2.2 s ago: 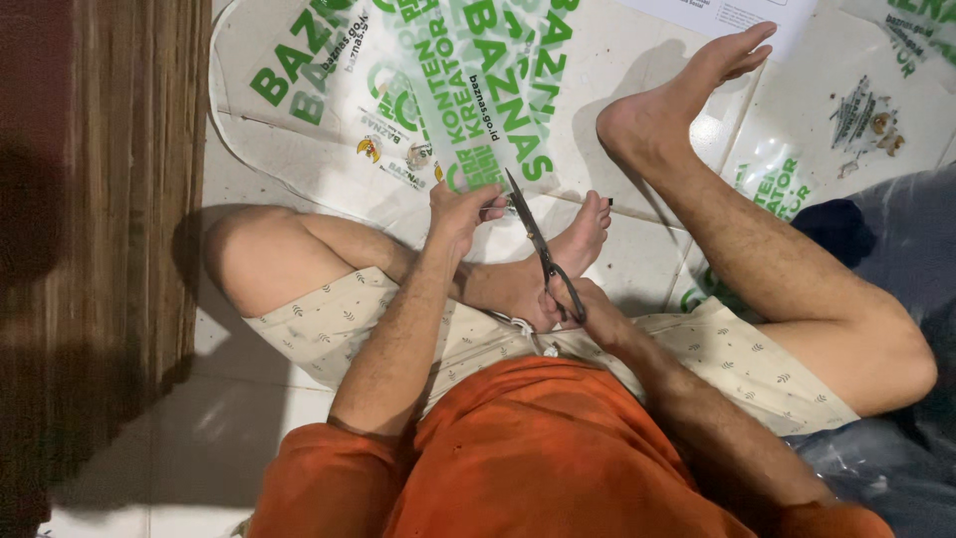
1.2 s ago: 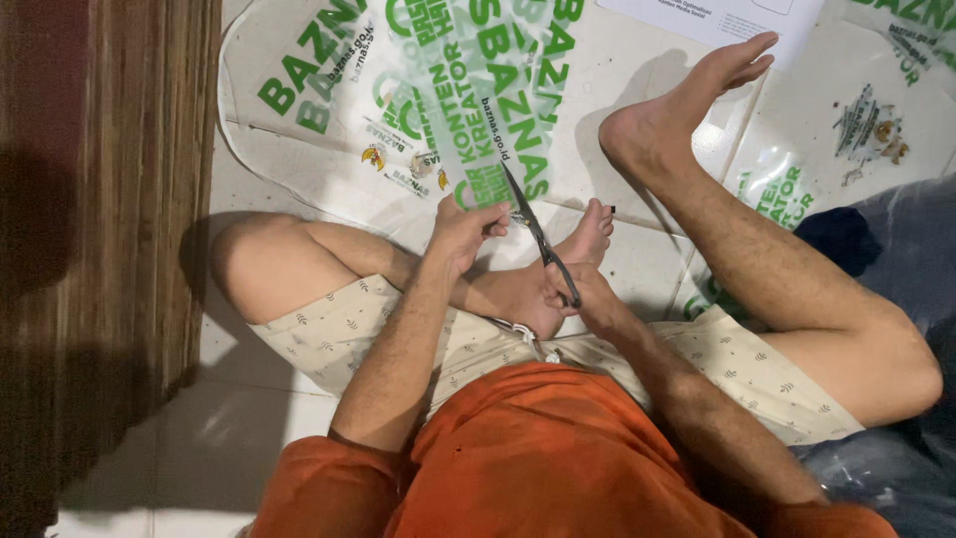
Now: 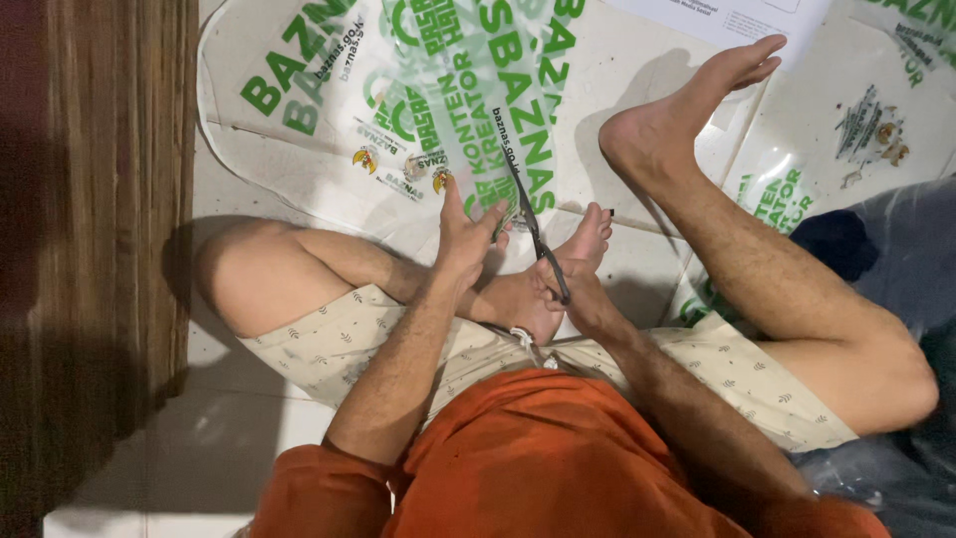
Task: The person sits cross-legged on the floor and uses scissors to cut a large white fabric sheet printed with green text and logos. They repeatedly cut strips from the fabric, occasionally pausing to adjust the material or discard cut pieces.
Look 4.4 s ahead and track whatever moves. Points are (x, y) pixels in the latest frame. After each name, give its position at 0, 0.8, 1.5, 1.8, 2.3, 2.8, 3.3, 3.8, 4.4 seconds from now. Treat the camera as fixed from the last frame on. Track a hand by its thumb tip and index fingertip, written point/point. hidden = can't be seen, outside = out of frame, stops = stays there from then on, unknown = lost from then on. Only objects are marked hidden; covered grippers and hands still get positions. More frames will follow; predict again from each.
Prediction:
black metal scissors: (538, 242) (530, 220) (515, 163) (512, 131) (506, 85) (493, 58) (489, 24) outside outside
translucent KONTEN KREATOR printed strip: (476, 134) (476, 138) (473, 129) (472, 130) (478, 141) (480, 154) (482, 158) (493, 171) (511, 239)
translucent BAZNAS printed strip: (524, 108) (522, 103) (514, 68) (514, 54) (503, 26) (497, 2) outside outside hidden
left hand: (505, 204)/(486, 182) (501, 209)/(486, 181) (507, 210)/(489, 185) (510, 221)/(489, 197) (507, 233)/(488, 198) (513, 237)/(492, 203) (516, 245)/(495, 208) (519, 252)/(502, 198) (516, 340)/(498, 272)
right hand: (531, 262)/(536, 288) (525, 227)/(526, 267) (523, 163)/(523, 222) (519, 141)/(525, 194) (510, 92)/(516, 147) (503, 77)/(509, 135) (498, 46)/(503, 112) (483, 6)/(470, 61) outside

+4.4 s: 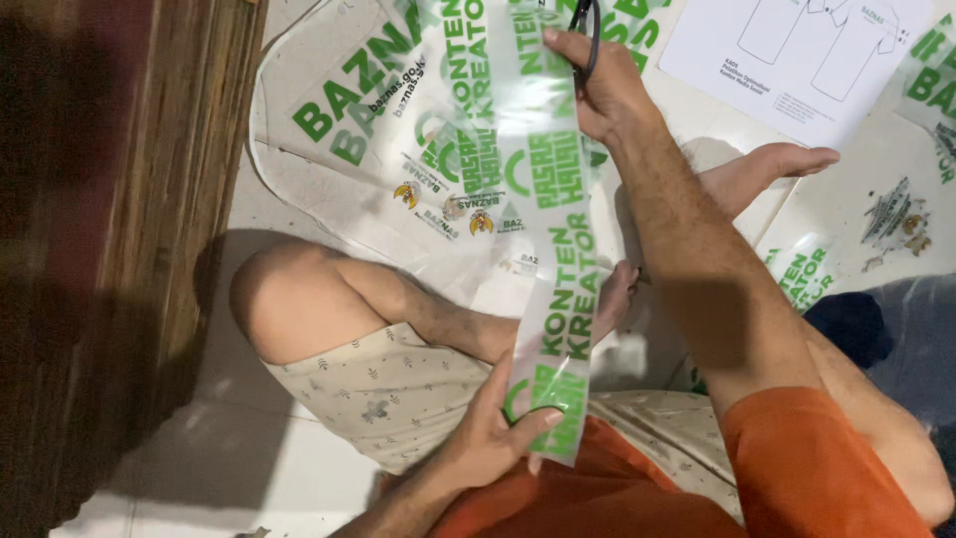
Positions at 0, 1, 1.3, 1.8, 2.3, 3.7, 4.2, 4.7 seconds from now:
black metal scissors: (583, 22) outside outside (894, 361) (744, 423) (714, 434) (653, 401) (565, 273)
translucent KONTEN KREATOR printed strip: (562, 306) (653, 430) (676, 393) (590, 412) (621, 476) (652, 535) (598, 487) (434, 363)
translucent KONTEN KREATOR printed piece: (541, 90) (835, 181) (889, 238) (723, 266) (768, 357) (803, 427) (734, 386) (465, 221)
left hand: (559, 413)/(543, 335) (667, 397)/(736, 304) (703, 378)/(766, 295) (629, 361)/(696, 209) (645, 447)/(740, 294) (678, 528)/(770, 357) (627, 489)/(700, 315) (464, 349)/(424, 176)
right hand: (542, 37)/(538, 41) outside outside outside/(857, 452) outside/(767, 469) outside/(761, 483) (771, 526)/(707, 460) (570, 319)/(601, 313)

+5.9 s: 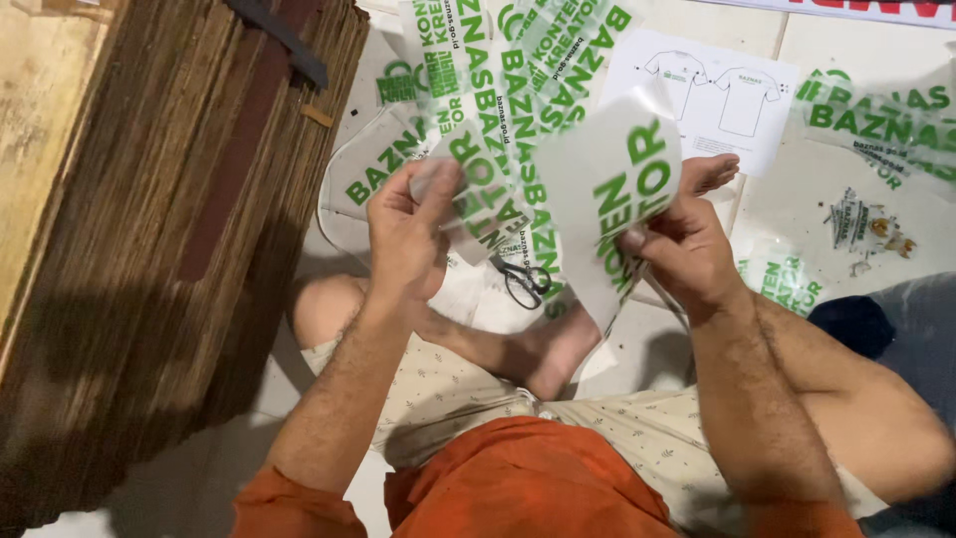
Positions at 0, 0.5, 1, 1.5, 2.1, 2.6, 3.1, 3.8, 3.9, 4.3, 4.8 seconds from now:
translucent KONTEN KREATOR printed strip: (471, 187) (510, 202) (469, 192) (508, 135) (586, 141) (884, 229) (744, 326) (770, 297) stops
translucent KONTEN KREATOR printed piece: (620, 202) (532, 202) (505, 229) (553, 203) (622, 188) (884, 229) (744, 326) (770, 297) stops
translucent BAZNAS printed strip: (541, 209) (541, 209) (541, 209) (541, 209) (541, 209) (541, 209) (541, 209) (541, 209) (541, 209) (548, 189) (496, 220)
left hand: (471, 160)/(467, 158) (439, 173)/(497, 155) (483, 183)/(510, 167) (529, 143)/(548, 106) (632, 183)/(642, 139) (503, 97)/(506, 76) unknown
right hand: (624, 242)/(615, 214) (553, 234)/(562, 250) (555, 263)/(572, 236) (599, 286)/(592, 278) (673, 245)/(669, 212) (762, 189)/(826, 177) (768, 346)/(774, 348) (600, 286)/(611, 256) (550, 273)/(568, 262) (534, 243)/(558, 227) (542, 272)/(533, 261)

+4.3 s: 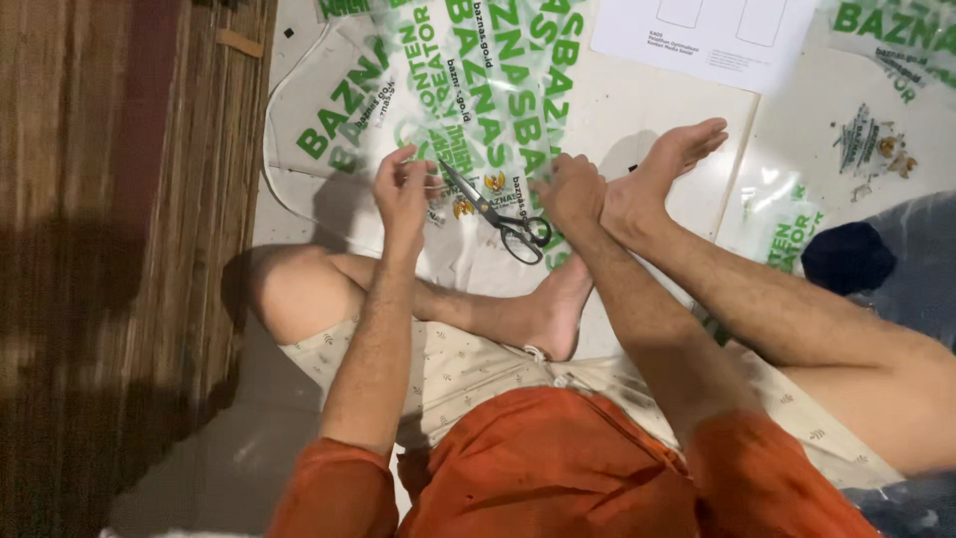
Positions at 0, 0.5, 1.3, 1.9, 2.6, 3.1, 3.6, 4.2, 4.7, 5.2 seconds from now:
black metal scissors: (497, 220) (497, 220) (497, 220) (495, 216) (538, 260) (524, 242) (516, 219) (519, 221) (513, 212) (505, 206)
translucent BAZNAS printed strip: (550, 127) (511, 187) (467, 139) (452, 128) (452, 149) (446, 127) (448, 127) (448, 123) (413, 178) (382, 155)
translucent BAZNAS printed piece: hidden hidden (586, 121) (541, 105) (545, 120) (531, 96) (535, 97) (537, 99) (542, 108) (542, 108)
left hand: (424, 166)/(416, 152) (447, 114)/(462, 109) (431, 172)/(418, 165) (429, 136)/(426, 117) (455, 160)/(453, 157) (453, 143)/(452, 142) (459, 140)/(458, 141) (461, 140)/(461, 142) (466, 159)/(466, 164) (441, 137)/(439, 141)
right hand: (528, 188)/(555, 168) (557, 236)/(544, 221) (624, 109)/(629, 97) (517, 251)/(532, 230) (532, 320)/(533, 306) (524, 273)/(533, 293) (523, 247)/(529, 275) (518, 250)/(534, 273) (517, 236)/(529, 263) (498, 234)/(517, 243)

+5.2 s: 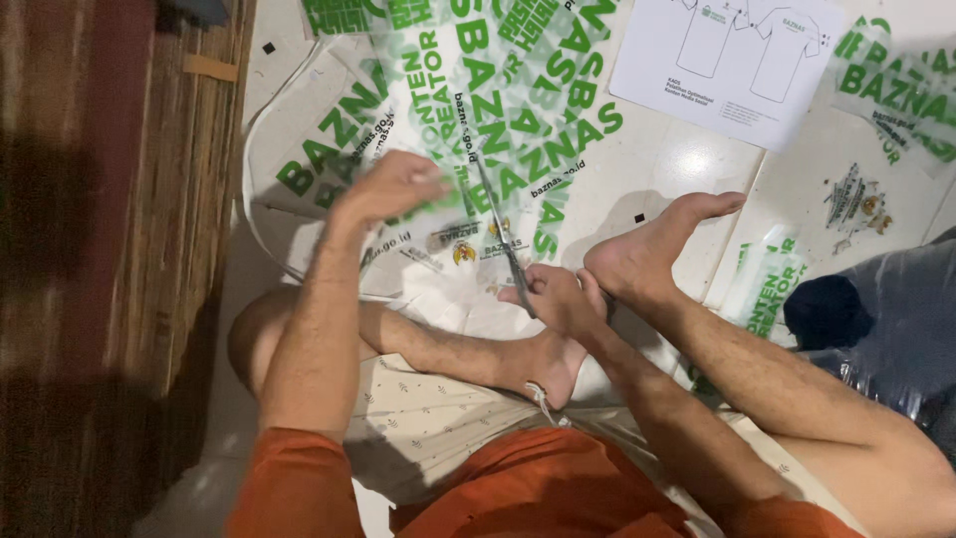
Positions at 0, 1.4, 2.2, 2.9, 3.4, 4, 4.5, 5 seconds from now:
black metal scissors: (511, 257) (464, 268) stops
translucent BAZNAS printed strip: (391, 221) (477, 193) (538, 196) (634, 238) (862, 57) (909, 102) stops
translucent BAZNAS printed piece: (560, 157) (557, 210) (576, 246) (648, 244) (866, 57) (909, 102) stops
long sheet with green text and gold emblems: (463, 90) (463, 90) (463, 90) (463, 90) (463, 90) (463, 90) (463, 90) (441, 109)
left hand: (448, 185)/(443, 185) (470, 162)/(508, 152) (569, 235)/(560, 171) (690, 214)/(718, 134) (545, 200)/(518, 166) (437, 192)/(419, 170) (367, 163)/(345, 143) (422, 147)/(409, 118)
right hand: (501, 285)/(520, 292) (567, 230)/(617, 124) (616, 314)/(615, 270) (774, 207)/(758, 181) (947, 93)/(951, 86) (935, 122)/outside (489, 284)/(494, 255) (499, 213)/(533, 187)

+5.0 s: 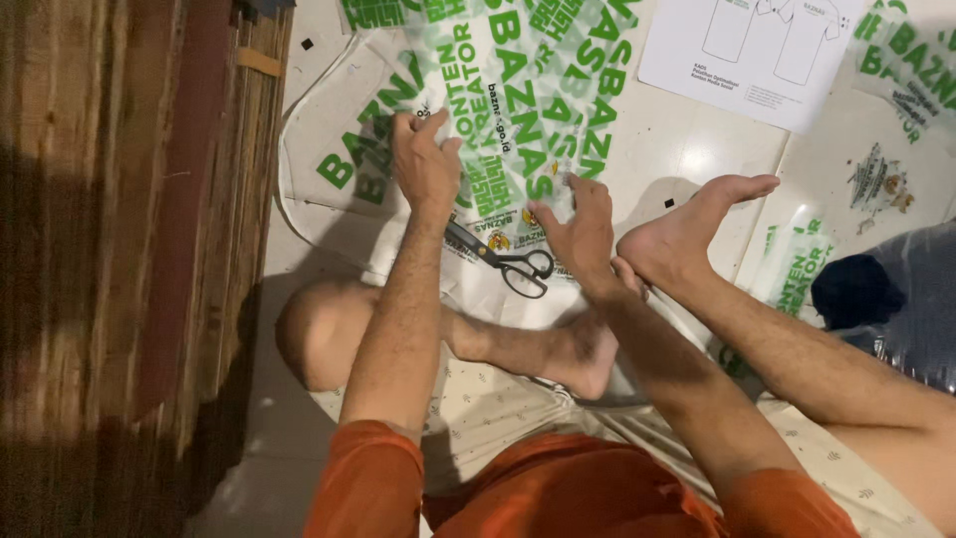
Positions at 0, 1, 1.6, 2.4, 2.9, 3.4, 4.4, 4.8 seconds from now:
black metal scissors: (497, 260) (497, 260) (510, 252) (670, 261) (634, 90) (853, 90) (612, 306) (572, 326)
long sheet with green text and gold emblems: (493, 97) (529, 77) (509, 75) (551, 95) (581, 185) (711, 91) (674, 156) (672, 158)
left hand: (457, 141)/(445, 112) (448, 97)/(448, 109) (484, 185)/(483, 147) (441, 284)/(421, 191) (422, 416)/(444, 336) (464, 152)/(470, 140) (526, 210)/(498, 204) (537, 212)/(503, 202)
right hand: (538, 203)/(571, 177) (582, 130)/(592, 122) (533, 285)/(545, 265) (625, 252)/(600, 261) (611, 126)/(611, 123) (813, 76)/(810, 80) (618, 332)/(610, 349) (584, 338)/(563, 365)

